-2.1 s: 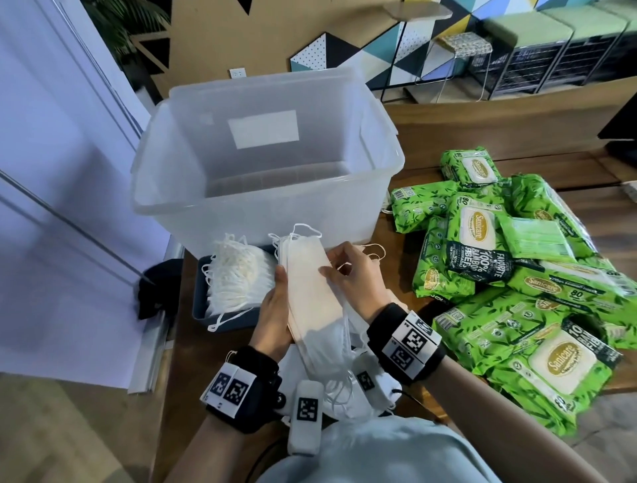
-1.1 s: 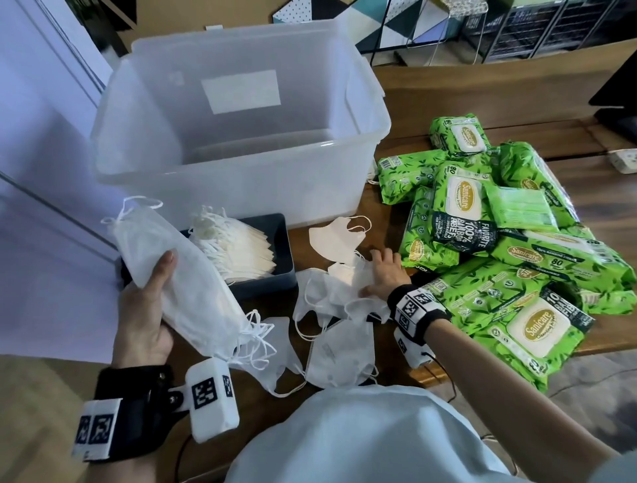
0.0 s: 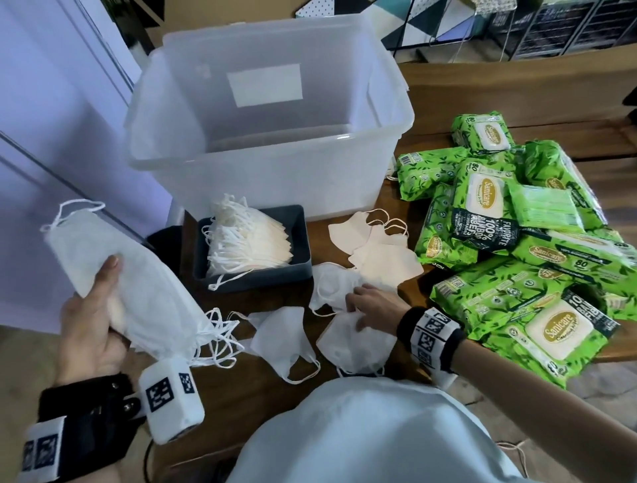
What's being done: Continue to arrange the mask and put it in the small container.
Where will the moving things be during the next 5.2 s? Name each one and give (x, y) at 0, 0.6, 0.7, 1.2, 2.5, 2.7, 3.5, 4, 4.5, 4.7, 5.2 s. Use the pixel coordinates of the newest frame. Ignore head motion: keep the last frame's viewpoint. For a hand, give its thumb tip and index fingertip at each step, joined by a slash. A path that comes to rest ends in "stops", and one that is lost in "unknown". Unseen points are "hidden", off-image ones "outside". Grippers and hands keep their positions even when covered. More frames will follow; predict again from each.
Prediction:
stack of long white folded masks: (134, 286) (274, 231) (274, 228) (264, 279) (223, 212) (227, 224) (272, 302) (268, 307) (271, 309) stops
bundle of white masks with tangled ear loops: (247, 240) (247, 240) (247, 240) (223, 228) (247, 252) (250, 257) (250, 257) (250, 257) (250, 257) (250, 253) (249, 251)
left hand: (113, 251)/(129, 257) (272, 206)/(277, 201) (277, 204)/(277, 200) (208, 207)/(210, 213) (250, 282)/(246, 233) (248, 281)/(248, 231) (225, 268)/(224, 265) (229, 239)/(211, 229) (223, 238)/(216, 219) (225, 236)/(215, 228) (267, 240)/(248, 232)
right hand: (354, 324)/(349, 301) (264, 233)/(272, 207) (272, 235)/(274, 207) (277, 273)/(275, 253) (242, 209)/(215, 193) (247, 220)/(224, 210) (283, 295)/(268, 285) (289, 297)/(284, 299) (281, 295)/(274, 293) (283, 298)/(273, 292) (288, 307)/(284, 302)

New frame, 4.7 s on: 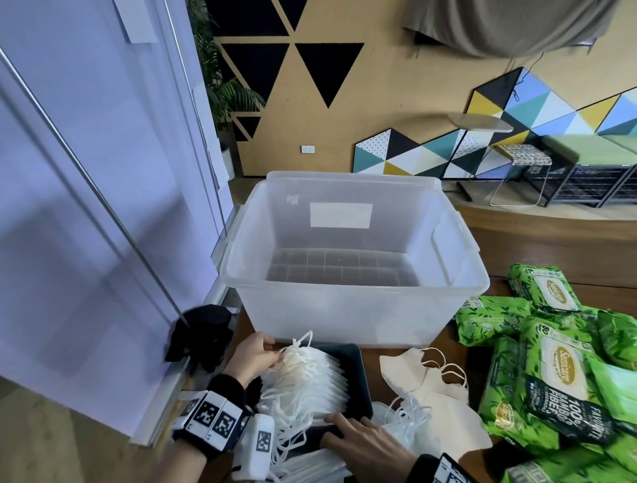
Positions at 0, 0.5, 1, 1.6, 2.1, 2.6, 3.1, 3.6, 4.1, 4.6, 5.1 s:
stack of long white folded masks: (320, 464) (320, 461) (361, 453) (288, 365) (291, 374) (280, 380) (283, 382) (299, 372) stops
bundle of white masks with tangled ear loops: (306, 384) (311, 390) (314, 401) (317, 409) (317, 415) (318, 415) (315, 421) (305, 417) (302, 409) stops
left hand: (280, 355)/(270, 342) (331, 381)/(305, 356) (302, 441)/(289, 399) outside/(294, 406) outside/(293, 408) outside/(294, 411) (294, 441)/(309, 385) (313, 408)/(306, 371) (261, 375)/(265, 378) (267, 373)/(270, 374) (272, 385)/(278, 382)
right hand: (337, 457)/(321, 437) (337, 465)/(331, 454) (397, 448)/(367, 430) (308, 364)/(288, 340) (299, 362)/(286, 357) (295, 374)/(283, 372) (312, 373)/(303, 366) (326, 365)/(314, 360) (334, 366)/(335, 375) (334, 361)/(330, 364) (337, 363)/(329, 369)

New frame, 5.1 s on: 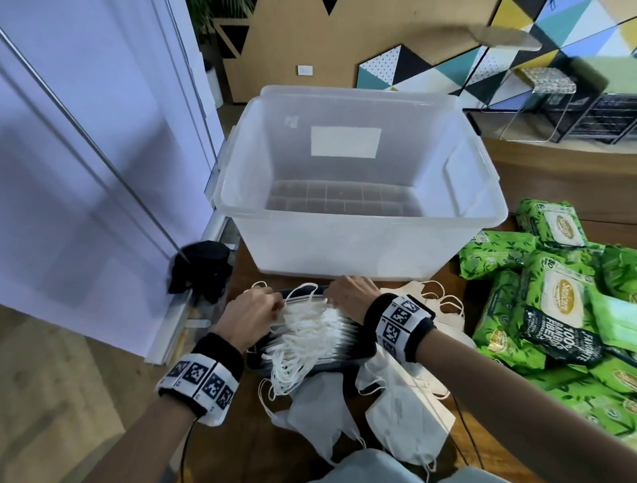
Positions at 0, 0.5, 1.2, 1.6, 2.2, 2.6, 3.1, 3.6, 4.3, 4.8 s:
stack of long white folded masks: (307, 303) (306, 300) (336, 305) stops
bundle of white masks with tangled ear loops: (307, 336) (307, 336) (288, 333) (294, 334) (296, 331) (297, 338) stops
large white KN95-style mask: (410, 420) (410, 420) (410, 420) (410, 420) (410, 420) (410, 420) (410, 420) (419, 480) outside (384, 480)
white contoured face mask: (318, 411) (318, 411) (318, 411) (318, 411) (318, 411) (318, 411) (323, 410) (321, 410) (314, 442) (314, 442)
left hand: (275, 314)/(281, 311) (268, 306)/(279, 293) (263, 284)/(280, 312) unknown
right hand: (340, 294)/(332, 299) (347, 293)/(329, 292) (321, 289)/(321, 312) (315, 288)/(325, 320) (315, 282)/(322, 311) (372, 350)/(360, 354) (336, 419)/(350, 386) (416, 424)/(434, 411) (409, 446)/(417, 405) (371, 387)/(373, 361)

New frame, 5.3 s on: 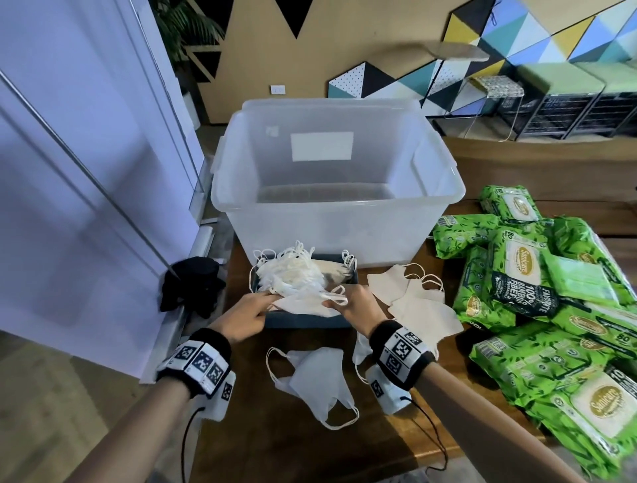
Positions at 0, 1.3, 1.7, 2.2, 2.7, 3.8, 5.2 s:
large white KN95-style mask: (307, 304) (289, 302) hidden hidden hidden hidden hidden
white contoured face mask: (320, 380) (320, 380) (320, 380) (320, 380) (331, 379) (295, 409) (440, 324)
white contoured face mask: hidden hidden hidden hidden hidden (306, 373) (377, 295)
left hand: (256, 314)/(285, 297) (255, 309)/(295, 299) (242, 273)/(259, 277) (251, 269)/(272, 278) (303, 371)/(298, 361) (254, 396)/(267, 359) (363, 278)/(377, 267)
right hand: (323, 302)/(324, 294) (322, 306)/(308, 308) (325, 265)/(324, 273) (310, 259)/(310, 279) (392, 343)/(385, 343) (348, 406)/(340, 397) (379, 262)/(393, 257)

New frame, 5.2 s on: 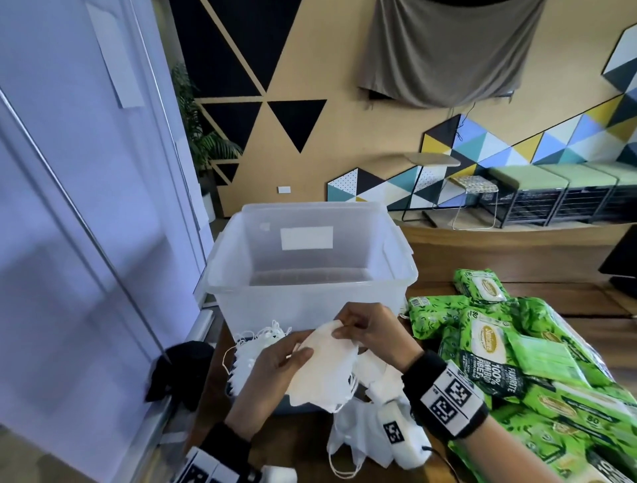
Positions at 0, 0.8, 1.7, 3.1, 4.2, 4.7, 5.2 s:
white contoured face mask: (320, 368) (312, 346) (295, 371) (341, 389) (326, 384) (323, 404) (293, 424)
white contoured face mask: (326, 365) (315, 346) (295, 374) (345, 389) (334, 385) (324, 404) (291, 427)
cream-white contoured face mask: (402, 395) (402, 395) (402, 395) (402, 395) (402, 395) (402, 395) (382, 376)
left hand: (315, 349)/(323, 339) (293, 341)/(313, 337) (276, 372)/(285, 364) (327, 364)/(338, 359) (312, 354)/(328, 354) (308, 386)/(316, 376) (277, 420)/(284, 406)
right hand: (331, 336)/(338, 330) (320, 378)/(300, 365) (320, 395)/(312, 383) (342, 363)/(344, 354) (327, 357)/(329, 348) (318, 374)/(322, 367) (396, 386)/(376, 364)

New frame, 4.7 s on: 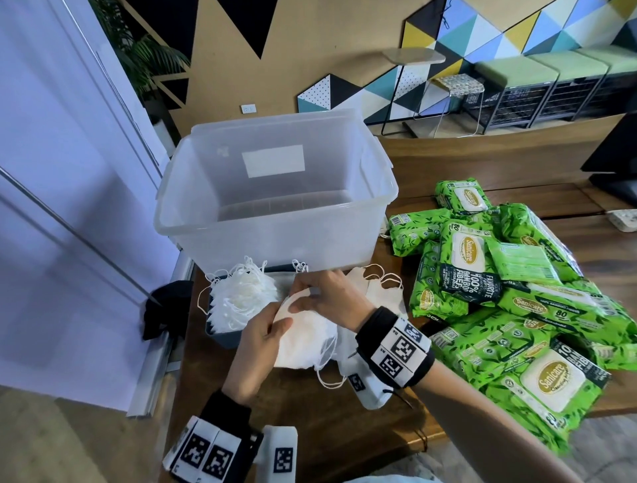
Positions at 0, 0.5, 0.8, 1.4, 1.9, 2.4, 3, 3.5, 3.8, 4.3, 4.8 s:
white contoured face mask: (302, 336) (272, 359) (284, 344) (300, 307) (285, 330) (272, 351) (290, 343) (295, 344) (309, 337) hidden hidden
white contoured face mask: (305, 334) (274, 357) (286, 342) (302, 305) hidden hidden hidden hidden hidden hidden hidden
cream-white contoured face mask: (386, 297) (364, 294) (362, 291) (370, 310) (324, 317) (283, 334) (298, 325) (302, 329) (313, 324) (290, 317) (278, 314)
white contoured face mask: hidden (385, 320) (385, 320) (385, 320) (385, 320) (371, 318) (367, 324) (370, 320) (347, 299) (311, 312) (294, 315)
left hand: (286, 319)/(293, 308) (259, 353)/(265, 340) (268, 337)/(272, 324) (290, 303)/(297, 293) (293, 299)/(312, 296) (256, 336)/(261, 326) (274, 327)/(280, 316) (277, 326)/(280, 316) (290, 324)/(303, 316) (280, 324)/(291, 314) (271, 326)/(280, 317)
right hand: (296, 307)/(298, 299) (377, 303)/(358, 285) (371, 306)/(362, 291) (351, 300)/(355, 283) (309, 303)/(316, 286) (377, 308)/(376, 303) (382, 314)/(388, 296) (382, 318)/(386, 310) (354, 305)/(344, 302) (305, 330)/(296, 340) (298, 349)/(289, 326)

